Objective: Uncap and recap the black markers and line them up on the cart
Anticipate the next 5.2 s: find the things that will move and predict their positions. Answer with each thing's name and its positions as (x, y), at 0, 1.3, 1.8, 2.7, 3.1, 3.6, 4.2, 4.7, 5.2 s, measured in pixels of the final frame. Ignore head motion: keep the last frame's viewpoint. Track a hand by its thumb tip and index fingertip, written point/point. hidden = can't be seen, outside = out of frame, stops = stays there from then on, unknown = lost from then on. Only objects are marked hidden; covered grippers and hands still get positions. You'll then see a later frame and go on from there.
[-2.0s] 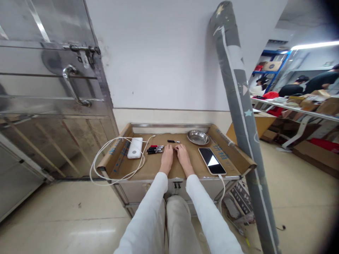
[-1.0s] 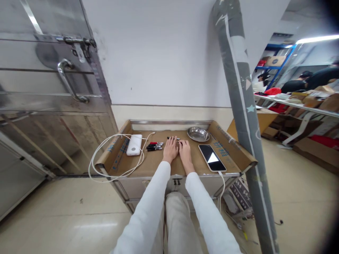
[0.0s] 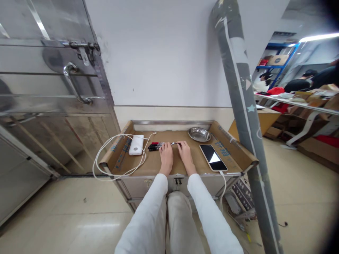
black marker: (173, 143) (156, 152) (157, 152) (157, 152) (157, 152) (155, 152) (160, 150) (171, 148) (175, 147)
left hand: (169, 148)/(170, 146) (162, 150)/(161, 148) (172, 151)/(174, 150) (173, 151)/(175, 150) (173, 151)/(175, 150) (164, 149)/(164, 146) (168, 150)/(168, 146) (172, 149)/(173, 147) (173, 148)/(175, 145)

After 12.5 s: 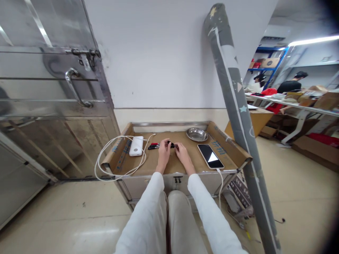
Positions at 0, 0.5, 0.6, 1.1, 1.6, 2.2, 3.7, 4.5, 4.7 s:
black marker: (169, 143) (168, 144) (169, 144) (170, 144) (172, 146) (174, 149) (173, 148) stops
left hand: (170, 143)/(169, 140) (162, 142)/(161, 140) (163, 143)/(162, 140) (164, 143)/(164, 140) (167, 145)/(168, 143) (168, 148)/(170, 148) (171, 151)/(173, 151) (169, 148)/(171, 149) (169, 148)/(171, 148)

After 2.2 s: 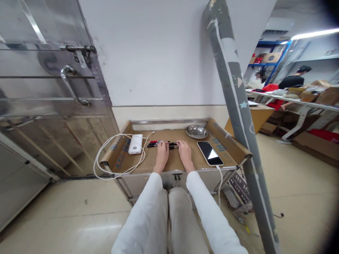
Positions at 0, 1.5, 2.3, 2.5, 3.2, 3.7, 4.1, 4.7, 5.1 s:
black marker: (153, 146) (153, 146) (153, 146) (153, 146) (152, 145) (154, 145) (167, 143) stops
left hand: (167, 146)/(169, 145) (170, 149)/(172, 149) (169, 145)/(170, 146) (168, 145)/(170, 146) (155, 148)/(154, 145) (156, 147)/(156, 146) (169, 145)/(169, 143) (163, 143)/(164, 140) (161, 142)/(162, 140)
right hand: (178, 143)/(176, 143) (175, 147)/(173, 147) (177, 148)/(174, 147) (177, 147)/(174, 146) (173, 149)/(169, 147) (174, 148)/(171, 143) (174, 146)/(169, 142) (173, 147)/(169, 142) (173, 146)/(170, 145)

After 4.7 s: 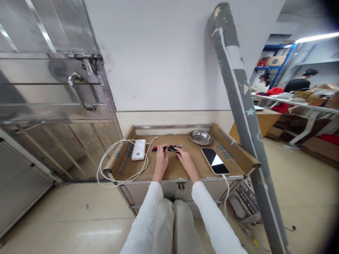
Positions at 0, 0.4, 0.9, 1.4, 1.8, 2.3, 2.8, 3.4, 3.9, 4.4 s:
left hand: (166, 149)/(168, 146) (164, 149)/(166, 146) (164, 148)/(165, 146) (165, 149)/(166, 146) (165, 149)/(167, 147) (165, 149)/(167, 147) (174, 156)/(176, 156) (174, 155)/(175, 154) (171, 153)/(172, 154) (170, 154)/(171, 154)
right hand: (177, 154)/(173, 148) (176, 153)/(174, 152) (177, 153)/(174, 151) (177, 152)/(175, 151) (177, 153)/(174, 151) (177, 153)/(175, 151) (181, 150)/(178, 148) (177, 154)/(174, 153) (178, 155)/(174, 153) (180, 153)/(177, 154)

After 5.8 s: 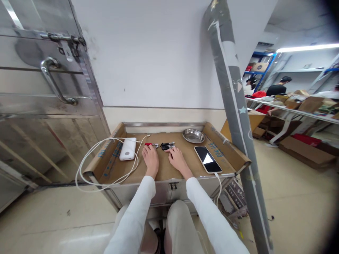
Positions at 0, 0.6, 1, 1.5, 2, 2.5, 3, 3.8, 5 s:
black marker: (151, 147) (164, 147) (164, 146) (164, 147) (166, 150) (166, 150) stops
red-capped marker: (151, 145) (151, 145) (151, 145) (151, 145) (151, 145) (151, 145) (151, 145) (152, 146) (163, 148)
left hand: (152, 149)/(153, 148) (168, 150)/(168, 147) (160, 147)/(161, 143) (158, 147)/(159, 144) (165, 155)/(168, 153) (164, 154)/(167, 153) (164, 153)/(165, 154) (154, 148)/(156, 146) (158, 146)/(158, 144)

